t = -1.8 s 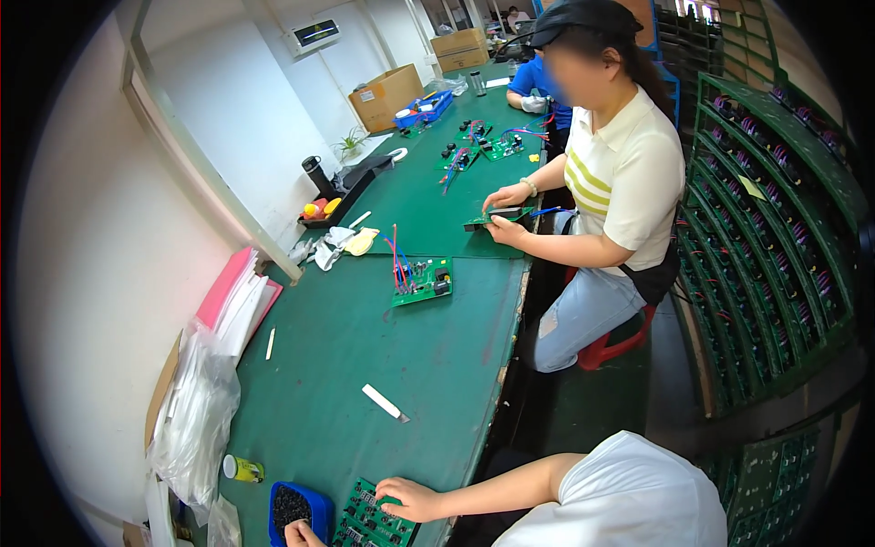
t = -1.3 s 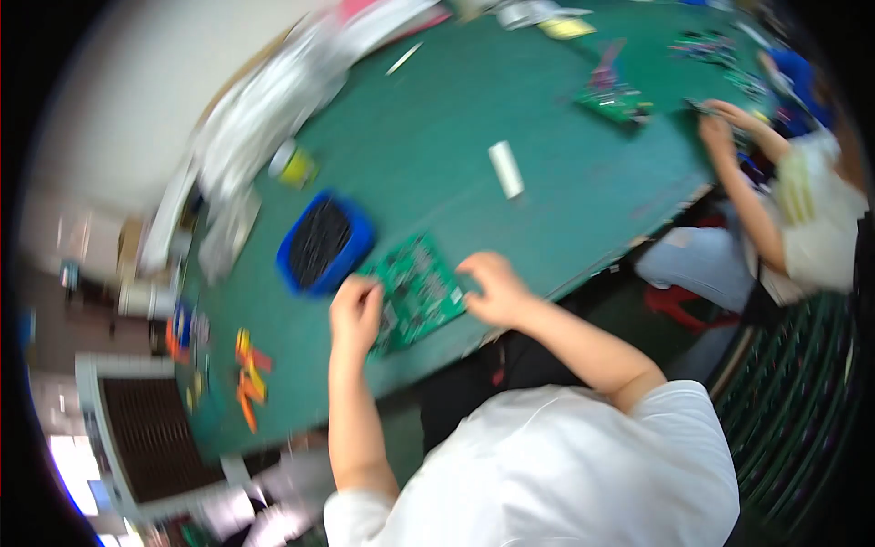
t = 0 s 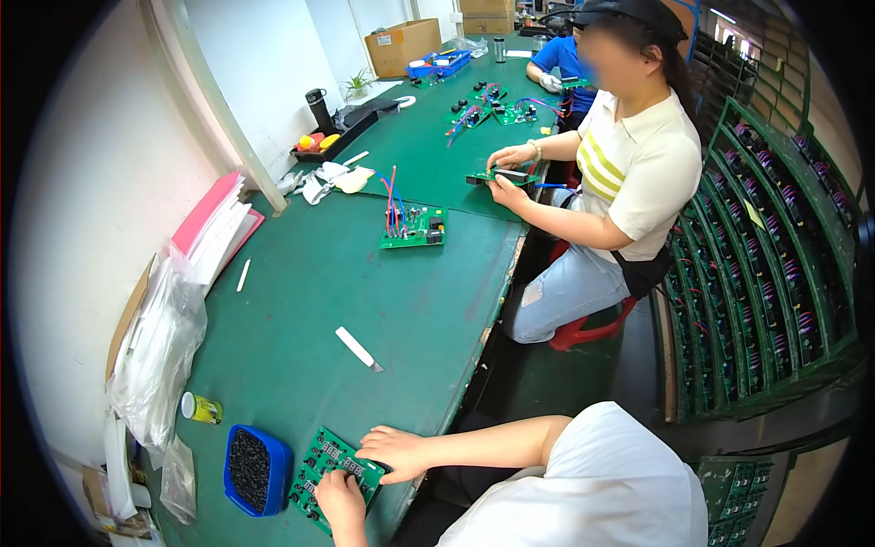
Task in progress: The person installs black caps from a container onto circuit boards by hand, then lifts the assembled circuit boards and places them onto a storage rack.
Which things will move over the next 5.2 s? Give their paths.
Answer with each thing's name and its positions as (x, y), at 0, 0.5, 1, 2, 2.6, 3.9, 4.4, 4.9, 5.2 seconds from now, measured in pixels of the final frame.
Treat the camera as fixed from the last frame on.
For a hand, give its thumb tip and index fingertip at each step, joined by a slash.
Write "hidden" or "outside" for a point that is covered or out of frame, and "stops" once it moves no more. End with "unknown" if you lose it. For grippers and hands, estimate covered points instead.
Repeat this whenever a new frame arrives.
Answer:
green circuit board with digit displays: (336, 479) (338, 487) (336, 484) (338, 483) (341, 479) (338, 485) (340, 483) (329, 498) (327, 508)
left hand: (350, 478)/(347, 479) (355, 491)/(353, 489) (374, 494)/(365, 494) (384, 488)/(376, 481) (379, 516)/(368, 513) (347, 542)/(340, 541) (340, 526)/(335, 529) outside outside
right hand: (385, 480)/(356, 455) (385, 487)/(362, 468) (389, 471)/(362, 452) (391, 467)/(367, 453) (390, 457)/(370, 443) (383, 465)/(371, 456) (378, 452)/(371, 440) (385, 468)/(363, 456) (393, 478)/(367, 460)

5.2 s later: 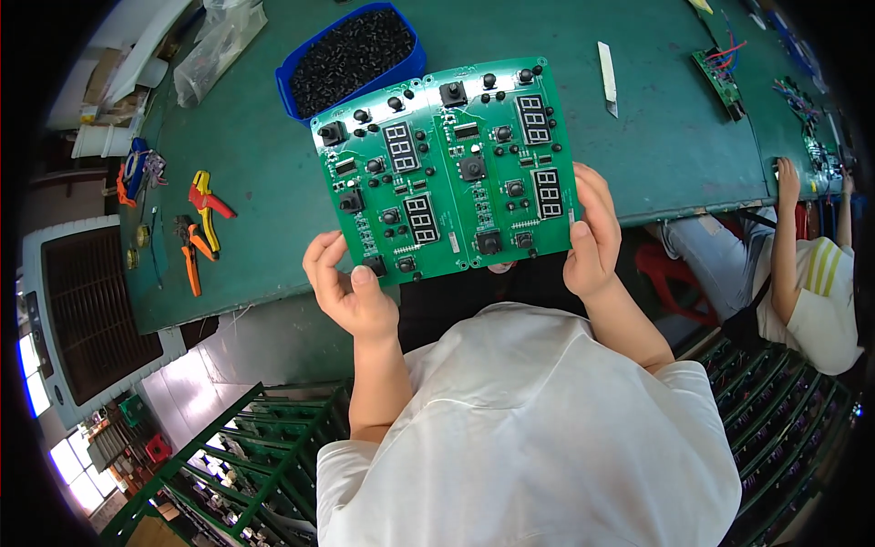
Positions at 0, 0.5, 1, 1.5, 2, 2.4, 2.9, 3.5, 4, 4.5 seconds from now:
green circuit board with digit displays: (446, 170) (450, 186) (461, 188) (469, 187) (474, 182) (476, 182) (484, 188) (489, 193) stops
left hand: (364, 267)/(346, 235) (373, 296)/(353, 253) (381, 293)/(361, 254) (394, 289)/(370, 253) (406, 290)/(376, 252) (411, 291)/(376, 247) (422, 285)/(384, 249) (429, 298)/(391, 252) (434, 300)/(394, 256) (429, 281)/(403, 247)
right hand: (581, 222)/(564, 171) (600, 262)/(583, 189) (606, 276)/(594, 198) (612, 272)/(601, 196) (616, 265)/(601, 189) (612, 260)/(597, 186) (613, 257)/(598, 187) stops

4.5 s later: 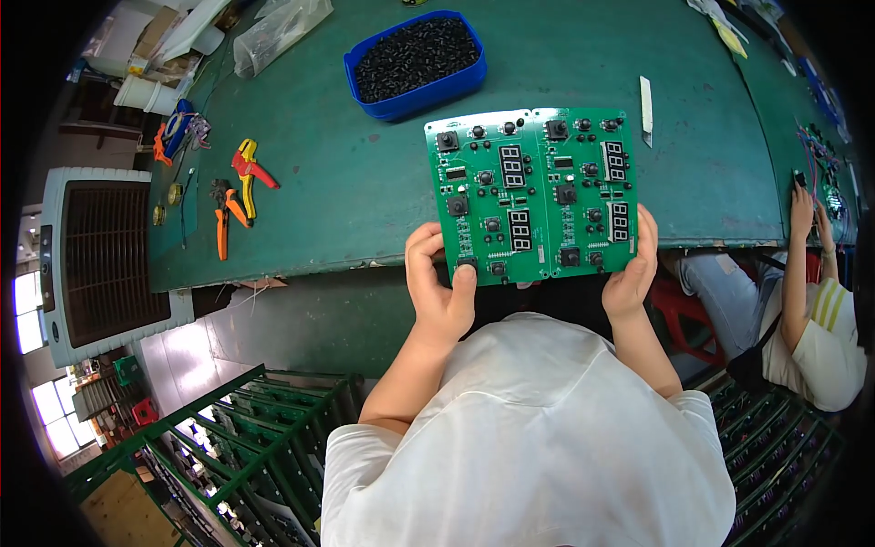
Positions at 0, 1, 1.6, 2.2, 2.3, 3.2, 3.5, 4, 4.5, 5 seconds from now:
green circuit board with digit displays: (539, 196) (541, 190) (539, 185) (497, 193) (458, 203) (389, 446) (502, 528) (561, 514) (555, 510) (558, 502)
left hand: (471, 267)/(449, 234) (476, 257)/(452, 224) (475, 255)/(460, 220) (458, 263)/(439, 260) (434, 286)/(422, 289) (433, 471)/(435, 468) (536, 514)/(542, 511) (589, 493)/(589, 492) (581, 492)/(584, 488) (588, 480)/(590, 477)
right hand: (644, 264)/(631, 206) (637, 262)/(632, 206) (636, 263)/(631, 205) (592, 218)/(578, 182) (547, 213)/(525, 177) (388, 325)/(368, 314) (409, 235)/(402, 228) (430, 218)/(434, 210) (437, 204)/(445, 201) (437, 205)/(448, 208)

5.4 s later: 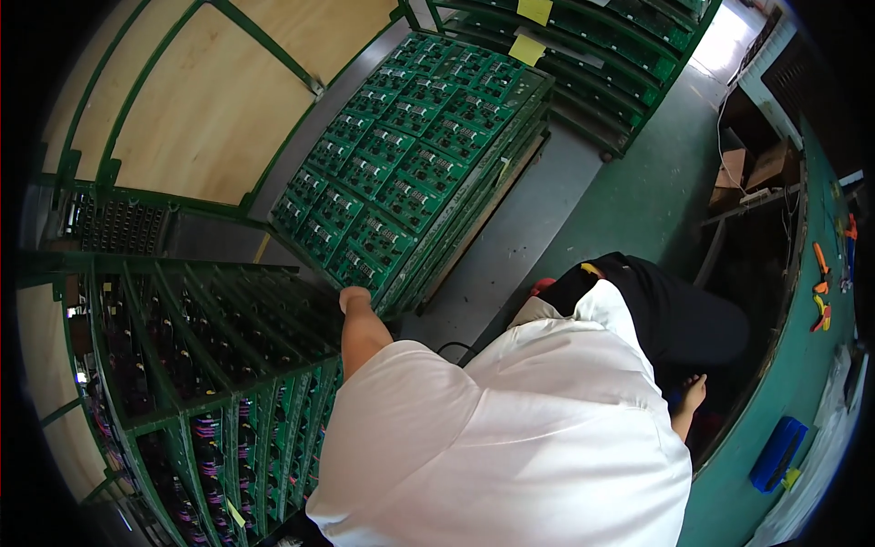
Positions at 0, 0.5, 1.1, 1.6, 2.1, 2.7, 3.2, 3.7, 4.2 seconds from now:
green-framed hinged plywood shelf: (267, 44) (267, 44) (267, 44) (271, 18) (259, 50) (300, 48) (364, 76) (392, 113) hidden
left hand: (356, 295)/(356, 296) (354, 288)/(355, 294) (233, 159)/(221, 158) (155, 58)/(145, 54) (167, 78)/(138, 83) (219, 74)/(194, 82) (321, 153)/(309, 135) (411, 212)/(401, 194) (595, 222)/(589, 201)
right hand: (705, 372)/(694, 375) (701, 373)/(691, 376) (685, 369)/(676, 374) (671, 388)/(665, 389) (689, 381)/(684, 381) (673, 361)/(669, 362) (671, 352)/(669, 356) (668, 364)/(666, 361) (662, 351)/(659, 351)

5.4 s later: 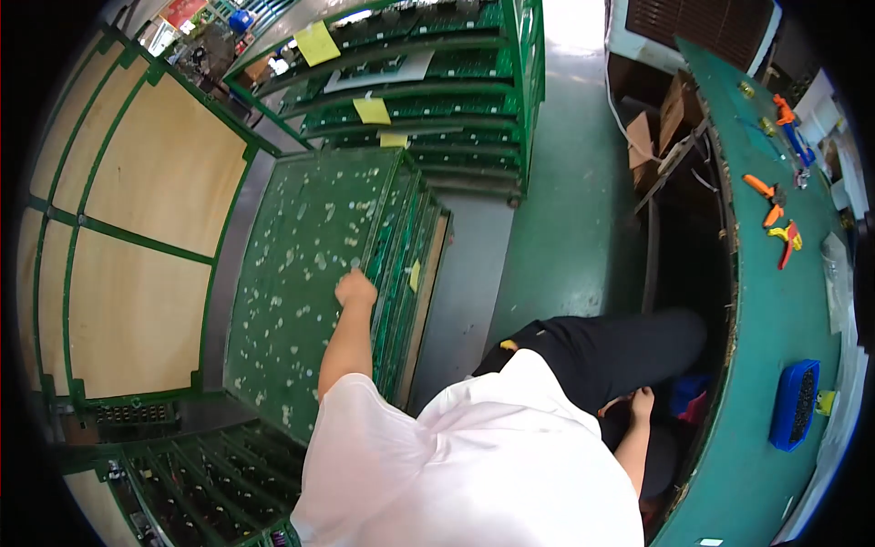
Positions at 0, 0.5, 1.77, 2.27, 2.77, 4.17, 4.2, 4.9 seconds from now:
left hand: (362, 282)/(356, 277) (364, 291)/(351, 282) (361, 293)/(358, 292) stops
right hand: (636, 384)/(633, 385) (626, 373)/(631, 365) (618, 370)/(618, 368) (617, 356)/(625, 347) unknown

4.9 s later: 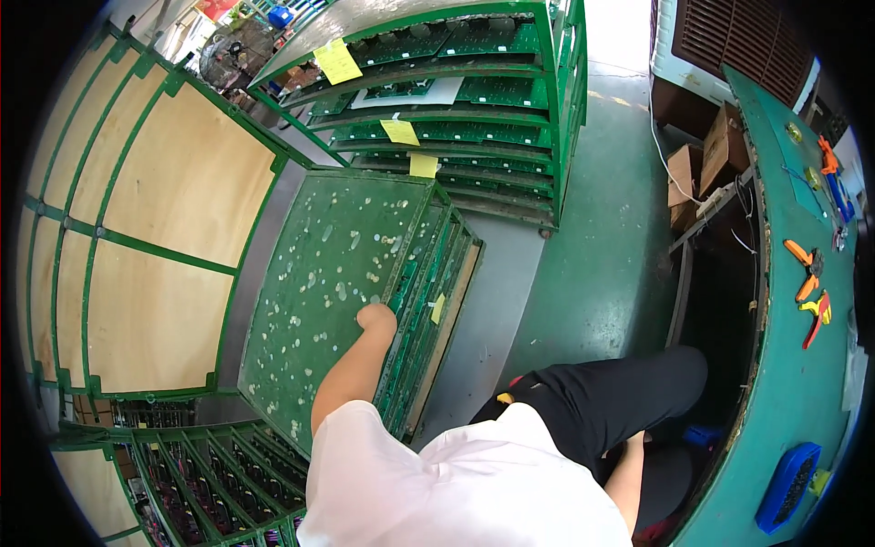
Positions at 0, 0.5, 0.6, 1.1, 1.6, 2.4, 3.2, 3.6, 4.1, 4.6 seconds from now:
left hand: (382, 320)/(380, 319) (378, 324)/(376, 324) (382, 319)/(380, 320) (383, 321)/(366, 316) (379, 319)/(365, 315) (378, 318)/(362, 315) (388, 317)/(385, 312) (391, 316)/(388, 311) (392, 316)/(388, 310) (384, 322)/(380, 317)

